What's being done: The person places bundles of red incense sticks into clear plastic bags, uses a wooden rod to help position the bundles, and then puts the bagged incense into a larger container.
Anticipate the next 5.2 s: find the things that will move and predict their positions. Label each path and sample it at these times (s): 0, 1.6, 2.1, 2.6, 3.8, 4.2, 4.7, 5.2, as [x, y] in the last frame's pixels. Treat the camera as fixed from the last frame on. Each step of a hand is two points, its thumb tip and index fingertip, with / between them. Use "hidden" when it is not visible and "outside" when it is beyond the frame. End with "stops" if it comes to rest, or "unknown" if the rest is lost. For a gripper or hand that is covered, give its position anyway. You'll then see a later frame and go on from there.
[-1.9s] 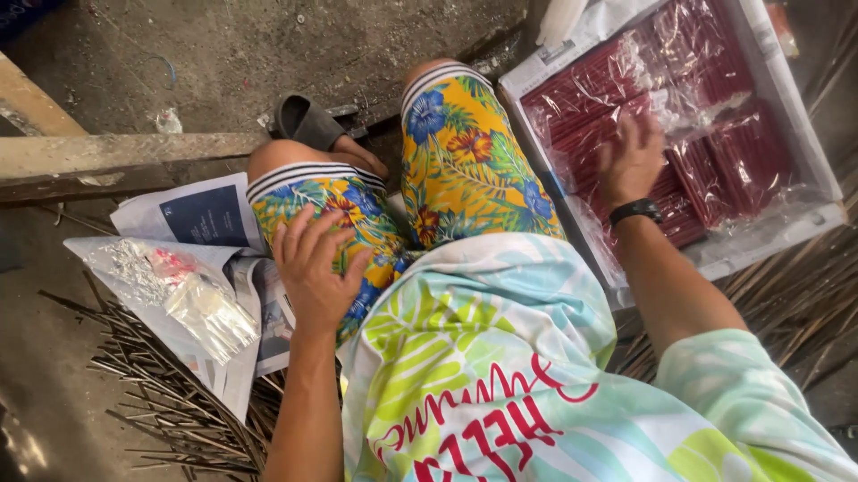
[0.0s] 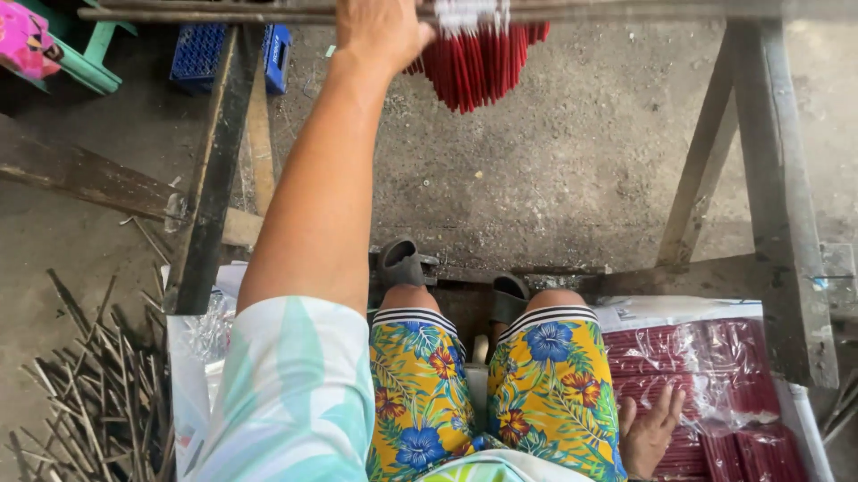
clear plastic bag: hidden [242, 385] [209, 396] [149, 417] [419, 412] [449, 432] [475, 432] [498, 411]
bundle of red sticks with white loops: [466, 64] [475, 302] stops
bundle of red sticks with white loops: [496, 56] [517, 267] stops
long thin wooden rod: [469, 16] [420, 273] stops
long thin wooden rod: [469, 5] [442, 224] stops
left hand: [434, 46]/[413, 27] [246, 405]/[239, 415] [146, 393]/[161, 387] [105, 399]/[118, 397] [313, 358]/[288, 339] outside/[494, 467] [449, 432]/[448, 432] [464, 424]/[452, 421]

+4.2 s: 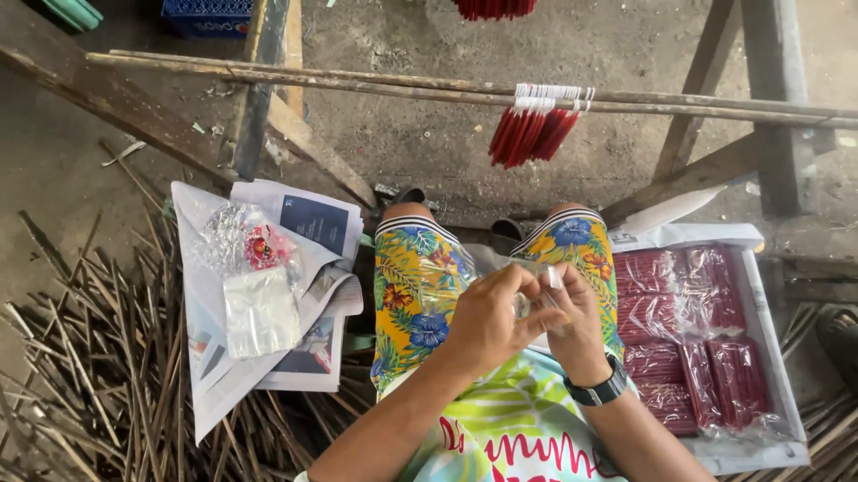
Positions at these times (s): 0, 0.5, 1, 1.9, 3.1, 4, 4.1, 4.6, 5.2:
clear plastic bag: [493, 268] [513, 274] [531, 260] [511, 281] [518, 277] [513, 263] [511, 262] [500, 258] [506, 247]
bundle of red sticks with white loops: [520, 135] [520, 135] [520, 135] [522, 159] [498, 182] [520, 175] [518, 173] [511, 172] [513, 154]
left hand: [565, 316]/[534, 291] [494, 266]/[491, 271] [504, 265]/[492, 268] [517, 132]/[520, 125] [522, 179]/[530, 169] [545, 170]/[538, 150] [544, 167]/[536, 149] [536, 171]/[529, 153] [503, 227]/[492, 224]
right hand: [546, 273]/[548, 290] [534, 279]/[553, 297] [579, 267]/[579, 246] [549, 279]/[548, 275] [563, 258]/[559, 259] [540, 245]/[533, 238] [538, 243]/[527, 234] [528, 234]/[518, 219] [541, 215]/[534, 194]

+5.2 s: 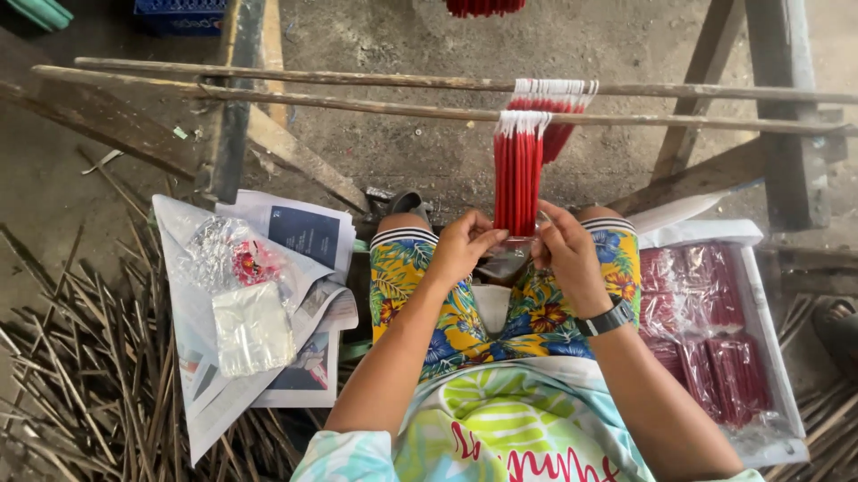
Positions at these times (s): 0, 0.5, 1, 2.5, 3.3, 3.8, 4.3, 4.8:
clear plastic bag: [509, 257] [513, 218] [522, 219] [527, 228] [512, 236] [509, 243] [519, 241] [517, 243]
bundle of red sticks with white loops: [517, 177] [517, 177] [521, 160] [536, 168] stops
bundle of red sticks with white loops: [558, 120] [558, 120] [558, 120] [486, 193] [479, 174] [468, 160] [481, 165] [484, 165]
left hand: [506, 236]/[494, 231] [505, 228]/[508, 189] [519, 226]/[512, 220] [494, 207]/[522, 173] [503, 188]/[498, 172] [494, 150]/[480, 141] [504, 149]/[489, 147] [504, 149]/[486, 144]
right hand: [546, 224]/[538, 201] [548, 206]/[533, 195] [516, 226]/[536, 212] [538, 239]/[539, 236] [525, 252]/[516, 245] [519, 264]/[513, 251] [514, 265]/[497, 221] [514, 277]/[496, 235]

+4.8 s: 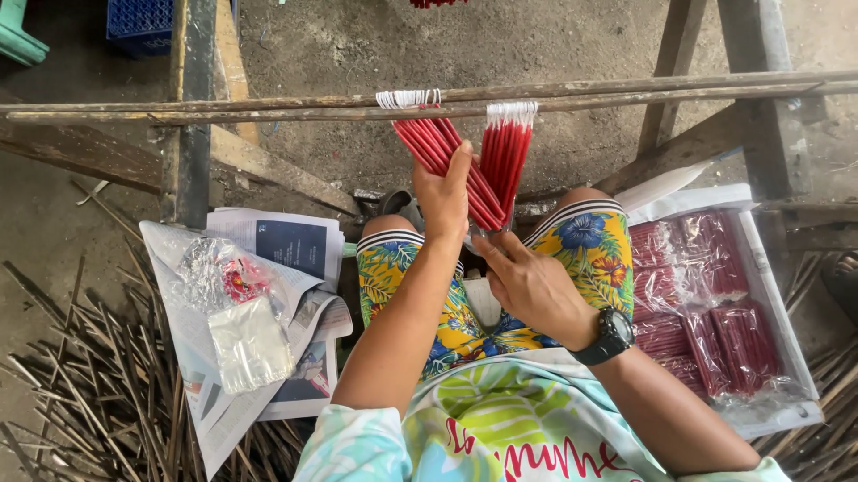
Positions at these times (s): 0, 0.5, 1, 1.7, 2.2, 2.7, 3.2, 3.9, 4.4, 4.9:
clear plastic bag: [493, 238] [488, 247] [488, 227] [488, 179] [504, 165] [508, 227] outside outside [454, 476] [446, 448]
bundle of red sticks with white loops: [505, 158] [523, 155] [528, 142] [521, 127] [527, 121] [529, 224] outside outside outside outside
bundle of red sticks with white loops: [449, 163] [455, 153] [489, 143] [492, 128] [501, 129] [482, 209] outside outside outside [434, 458]
long thin wooden rod: [436, 112] [436, 112] [436, 112] [413, 87] [433, 91] [390, 242] outside outside outside outside
long thin wooden rod: [416, 98] [416, 98] [416, 98] [395, 73] [423, 77] [366, 234] outside outside outside outside
left hand: [470, 144]/[451, 140] [492, 166]/[477, 161] [477, 143]/[494, 124] [472, 82]/[503, 67] [446, 117]/[437, 59] [387, 208]/[344, 170] [438, 445]/[392, 418] [381, 455]/[352, 453] outside outside
right hand: [494, 273]/[471, 232] [501, 231]/[492, 221] [503, 210]/[509, 206] [509, 183]/[513, 182] [519, 156]/[522, 151] [576, 206]/[560, 197] [535, 480]/[512, 438] [455, 467]/[456, 442] [465, 456]/[477, 428] [461, 432]/[470, 417]

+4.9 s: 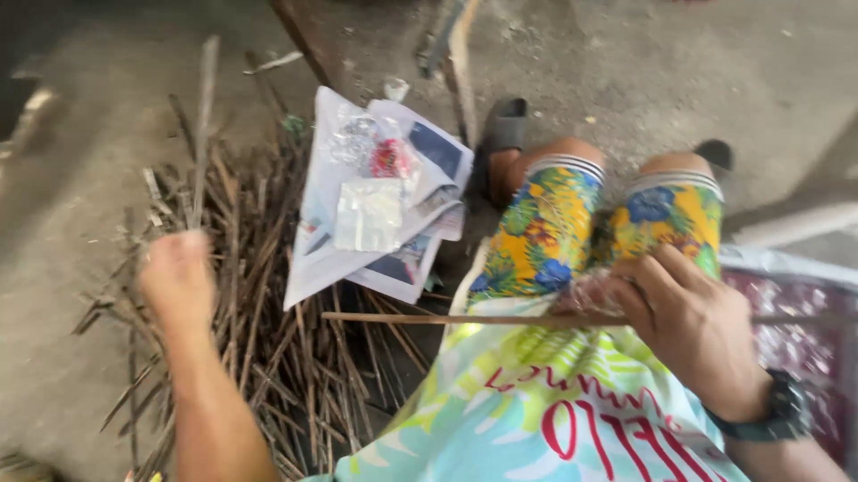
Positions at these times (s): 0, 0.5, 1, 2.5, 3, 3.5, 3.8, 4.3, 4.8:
clear plastic bag: [587, 297] [619, 287] [601, 297] [592, 285] [606, 292] [619, 285] [612, 290] [684, 279] [583, 261]
bundle of red sticks with white loops: [590, 303] [620, 292] [602, 305] [593, 290] [607, 296] [614, 290] [612, 292] [691, 288] [593, 283]
bundle of red sticks with white loops: [582, 295] [616, 278] [597, 287] [588, 278] [600, 285] [603, 282] [601, 283] [668, 278] [571, 275]
long thin wooden rod: [603, 320] [594, 292] [524, 281] hidden hidden [87, 61] hidden hidden hidden
left hand: [201, 244]/[195, 245] [535, 295]/[539, 285] [502, 278]/[465, 276] unknown
right hand: [612, 284]/[620, 280] [662, 258]/[654, 251] [616, 306]/[625, 293] [623, 292]/[613, 276] [638, 298]/[634, 278] [710, 285]/[688, 252] [668, 288]/[655, 270] outside/[783, 192] [609, 284]/[605, 270]

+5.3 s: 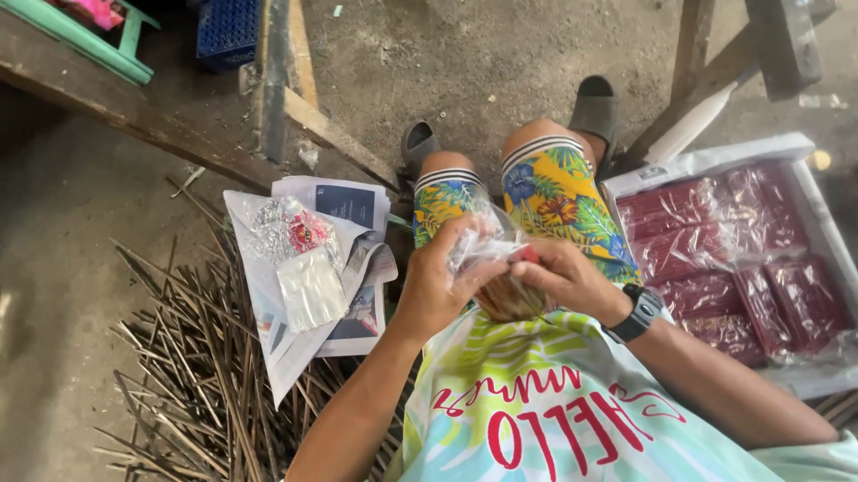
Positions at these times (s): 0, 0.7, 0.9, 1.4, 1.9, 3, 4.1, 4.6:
clear plastic bag: [500, 262] [803, 215] [810, 276] [711, 304] [697, 295] [697, 295] hidden hidden
bundle of red sticks with white loops: [509, 277] [807, 222] [807, 285] [705, 309] [693, 299] [693, 299] hidden hidden
bundle of red sticks with white loops: [495, 274] [797, 204] [800, 266] [701, 292] [686, 285] [686, 285] hidden hidden
left hand: [505, 265]/[482, 229] [512, 282]/[495, 239] [508, 272]/[494, 251] [510, 270]/[495, 250] [503, 266]/[490, 250] [503, 269]/[490, 250] outside unknown
right hand: [511, 271]/[519, 281] outside [855, 270]/[856, 259] [739, 293]/[737, 301] [686, 313]/[724, 277] [710, 289]/[741, 280] [554, 204]/[551, 183] unknown

